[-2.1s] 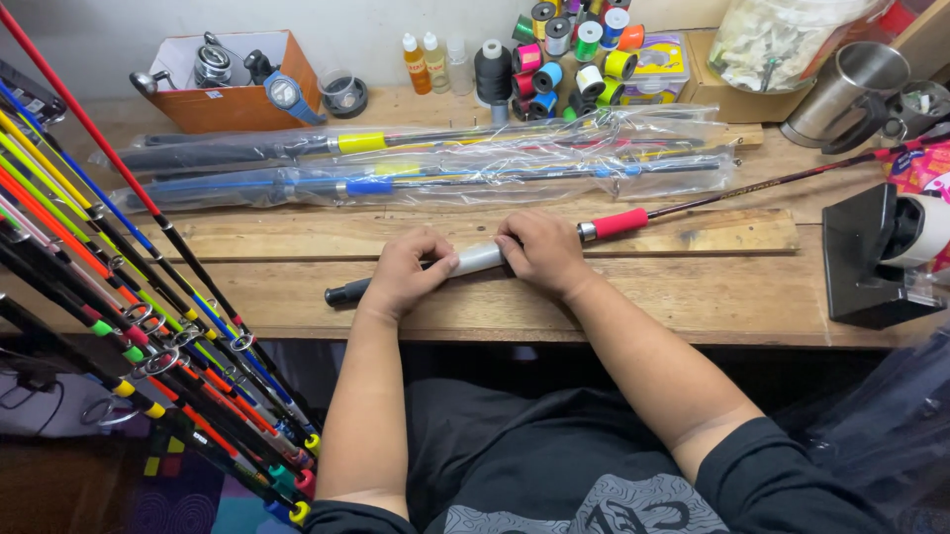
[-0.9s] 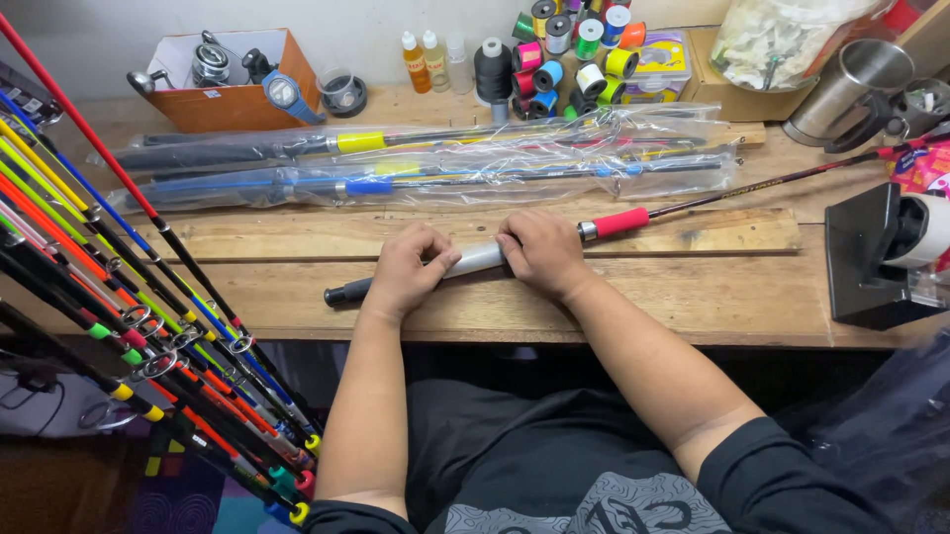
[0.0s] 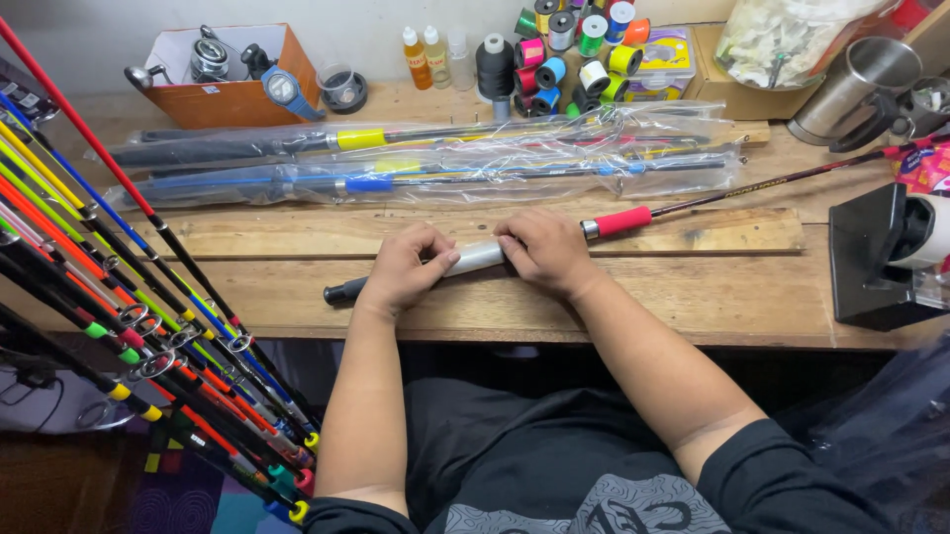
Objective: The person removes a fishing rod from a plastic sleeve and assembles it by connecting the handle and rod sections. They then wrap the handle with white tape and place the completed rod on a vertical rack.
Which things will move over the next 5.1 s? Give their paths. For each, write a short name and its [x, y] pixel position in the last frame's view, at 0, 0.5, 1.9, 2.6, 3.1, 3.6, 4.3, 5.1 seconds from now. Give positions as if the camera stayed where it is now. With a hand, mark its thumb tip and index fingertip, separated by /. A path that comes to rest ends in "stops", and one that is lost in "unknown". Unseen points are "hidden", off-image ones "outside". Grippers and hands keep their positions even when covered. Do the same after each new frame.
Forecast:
left hand: [454, 255]/[446, 260] [450, 258]/[443, 259] [451, 281]/[436, 257] [454, 266]/[443, 255] [448, 248]/[446, 253] [447, 250]/[434, 254] [458, 258]/[432, 257] [441, 257]/[430, 252]
right hand: [500, 238]/[503, 236] [492, 262]/[496, 239] [484, 264]/[494, 240] [491, 247]/[498, 246] [492, 235]/[497, 237] [492, 237]/[499, 236] [486, 238]/[495, 227] [473, 247]/[503, 240]

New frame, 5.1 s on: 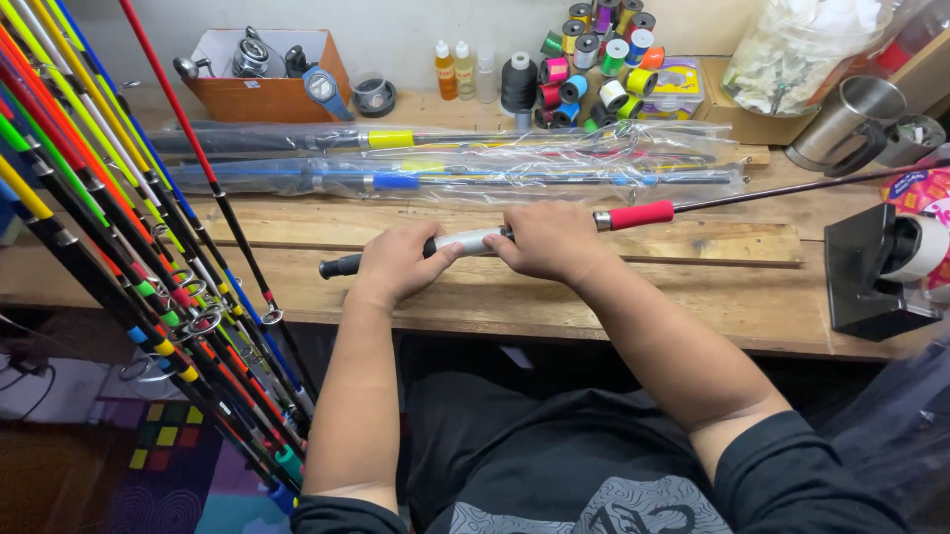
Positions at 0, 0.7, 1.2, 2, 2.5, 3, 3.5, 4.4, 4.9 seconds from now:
fishing rod section with red grip: [635, 217] [733, 214] [884, 256] outside outside outside outside outside outside
left hand: [458, 249]/[444, 246] [519, 219]/[508, 224] [614, 213]/[596, 214] [816, 303]/[792, 296] [809, 321]/[798, 309] [808, 316]/[797, 306] [813, 315]/[800, 305] [790, 311]/[778, 298] [790, 315]/[777, 299]
right hand: [490, 239]/[517, 236] [556, 217]/[586, 230] [669, 218]/[682, 233] [868, 329]/[848, 348] [848, 347]/[836, 351] [838, 346]/[848, 347] [874, 330]/[908, 324] [831, 301]/[862, 289] [825, 299]/[855, 287]

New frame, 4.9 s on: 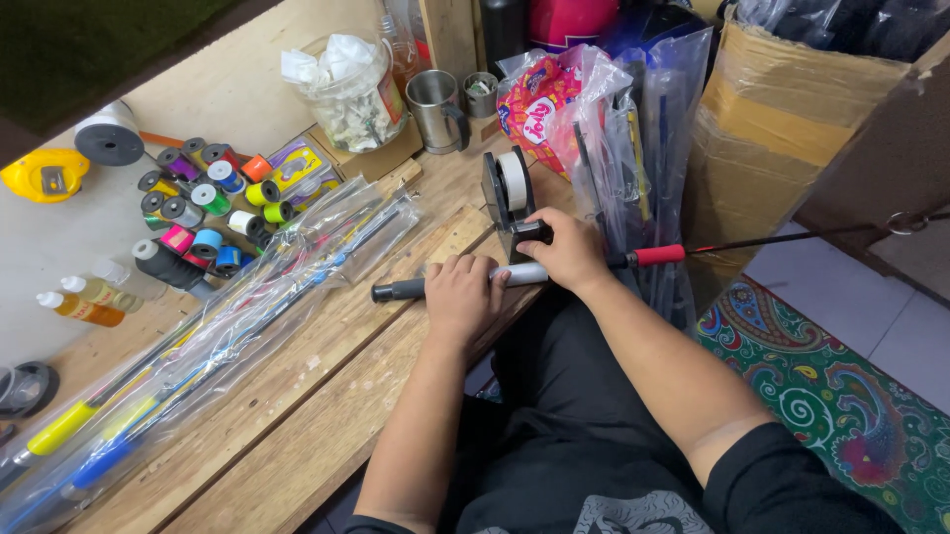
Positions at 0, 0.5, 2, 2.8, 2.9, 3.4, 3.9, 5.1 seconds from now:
right hand: [518, 243]/[527, 219] [525, 214]/[525, 219] [533, 242]/[536, 243] [533, 234]/[540, 240] [532, 234]/[539, 238] [532, 241]/[539, 245] [528, 246]/[534, 248] [520, 275]/[522, 274]

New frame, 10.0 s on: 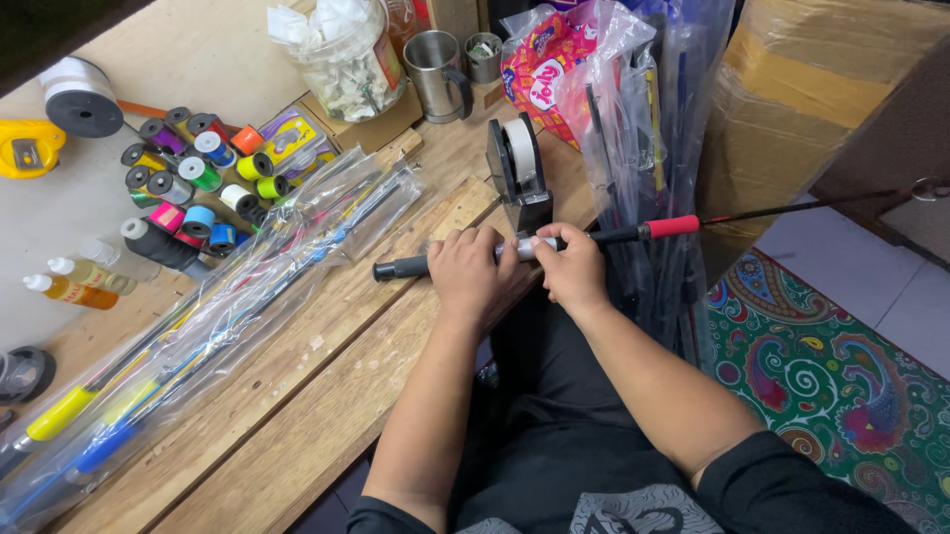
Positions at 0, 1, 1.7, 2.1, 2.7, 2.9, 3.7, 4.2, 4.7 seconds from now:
fishing rod section with red grip: [665, 227] [662, 228] [661, 228] [662, 227] [646, 230] [595, 217] [402, 219] [352, 249] [354, 254]
left hand: [514, 244]/[494, 247] [511, 267]/[507, 243] [510, 264]/[502, 245] [509, 274]/[501, 242] [476, 284]/[466, 255] [432, 295]/[413, 269] [294, 374]/[262, 359] [275, 409]/[241, 391] [282, 422]/[250, 410]
right hand: [535, 242]/[538, 237] [523, 255]/[522, 238] [521, 262]/[521, 238] [523, 263]/[529, 235] [510, 274]/[504, 243] [461, 281]/[452, 253] [302, 347]/[290, 332] [288, 375]/[273, 366] [301, 376]/[300, 356]

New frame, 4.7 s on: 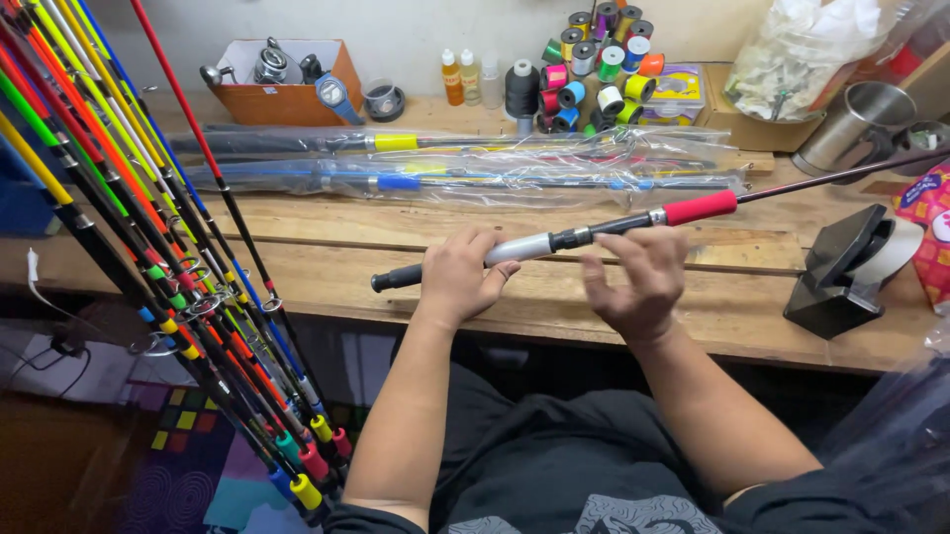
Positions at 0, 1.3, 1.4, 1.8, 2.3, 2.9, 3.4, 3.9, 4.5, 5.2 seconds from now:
fishing rod section with red grip: [690, 209] [673, 261] [674, 263] [636, 296] [588, 314] [572, 304] [565, 280] [516, 270] [477, 246] [461, 257]
left hand: [515, 268]/[505, 240] [617, 295]/[613, 282] [617, 299]/[611, 285] [606, 326]/[599, 308] [588, 328]/[585, 320] [571, 314]/[570, 315] [562, 292]/[563, 299] [512, 290]/[515, 297] [479, 269]/[479, 276] [483, 276]/[477, 280]
right hand: [585, 252]/[599, 240] [700, 240]/[664, 249] [703, 236]/[665, 246] [685, 261]/[667, 267] [668, 239]/[652, 242] [663, 208]/[647, 210] [616, 203]/[600, 206] [543, 218]/[535, 215] [507, 237]/[494, 223] [572, 212]/[570, 202]

